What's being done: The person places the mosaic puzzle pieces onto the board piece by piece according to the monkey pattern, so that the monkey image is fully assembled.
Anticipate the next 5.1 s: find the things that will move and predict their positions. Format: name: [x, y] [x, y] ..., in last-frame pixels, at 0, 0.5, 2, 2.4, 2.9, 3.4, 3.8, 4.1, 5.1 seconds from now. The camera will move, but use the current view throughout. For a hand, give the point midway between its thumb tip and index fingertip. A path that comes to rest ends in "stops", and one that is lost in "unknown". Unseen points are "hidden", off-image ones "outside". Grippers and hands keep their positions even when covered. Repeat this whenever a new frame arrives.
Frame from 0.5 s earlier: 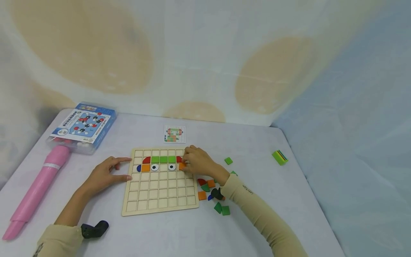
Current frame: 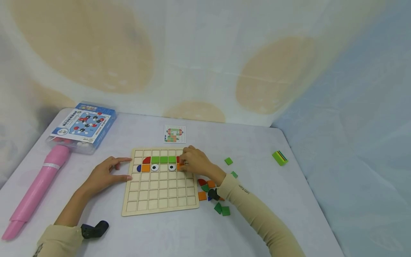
blue semicircle tile: [221, 174] [221, 174] [221, 174] [221, 172] [221, 169] [215, 164] [191, 165] [190, 166] [187, 166]
right hand: [181, 168] [174, 169] [226, 169] [223, 176] [221, 172] [214, 167] [191, 166] [191, 167] [205, 162]

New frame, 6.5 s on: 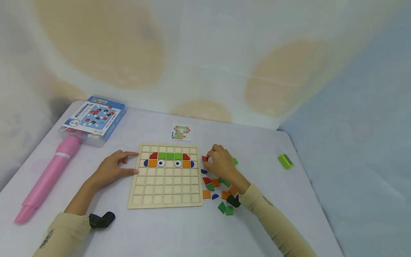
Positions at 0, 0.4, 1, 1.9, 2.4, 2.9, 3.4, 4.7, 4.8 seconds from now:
red quarter-circle tile: [205, 159] [170, 166] [151, 170] stops
light green square tile: [235, 161] [235, 161] [235, 161] [235, 161] [233, 160] [216, 159] [161, 171] stops
right hand: [206, 162] [172, 168] [155, 173] [158, 168] [231, 160] [216, 161] [163, 174] [220, 170] [220, 169]

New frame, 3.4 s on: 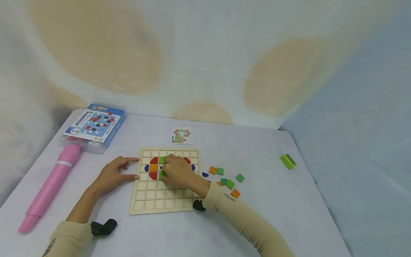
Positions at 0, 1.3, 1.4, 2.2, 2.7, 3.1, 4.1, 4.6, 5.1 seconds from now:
green square tile: [220, 171] [221, 170] [221, 170] [178, 176] stops
right hand: [164, 178] [222, 172] [222, 171] [180, 178] [200, 167] [222, 178] [215, 182] [211, 183] [208, 183]

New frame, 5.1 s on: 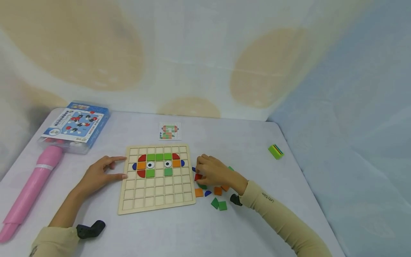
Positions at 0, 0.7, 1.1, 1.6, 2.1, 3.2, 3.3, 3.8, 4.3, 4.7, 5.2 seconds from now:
red quarter-circle tile: [198, 176] [195, 171] [179, 170] stops
blue semicircle tile: [194, 169] hidden hidden hidden hidden [198, 167] [198, 167] [197, 166] [157, 173] [131, 182] [129, 184]
right hand: [198, 178] [193, 173] [178, 172] [176, 172] [177, 170] [200, 167] [200, 168] [196, 168] [158, 175] [130, 184] [131, 185]

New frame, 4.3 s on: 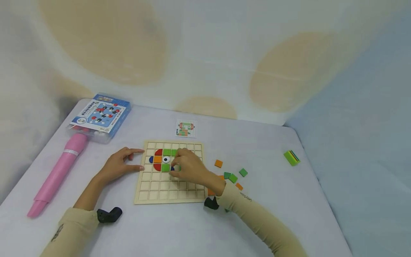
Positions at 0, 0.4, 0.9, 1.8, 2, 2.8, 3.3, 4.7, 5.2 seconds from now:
blue semicircle tile: [172, 168] [147, 174] [144, 176] stops
green quarter-circle tile: [215, 184] [215, 184] [215, 184] [215, 184] [215, 184] [219, 184] [220, 183] [156, 177] [156, 178]
right hand: [173, 171] [146, 177] [147, 177] [220, 175] [218, 186] [222, 183] [222, 185] [158, 179] [157, 178]

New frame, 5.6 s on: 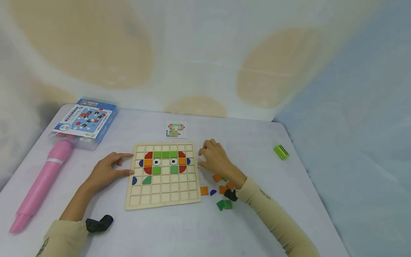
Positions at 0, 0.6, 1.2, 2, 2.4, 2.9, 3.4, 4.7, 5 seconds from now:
orange square tile: [200, 164] [186, 166] [156, 179] stops
orange square tile: [217, 178] [217, 178] [217, 178] [217, 176] [217, 178] [185, 177] [166, 178] stops
right hand: [198, 161] [187, 170] [159, 180] [213, 177] [218, 180] [187, 179] [169, 179] [215, 191] [217, 192]

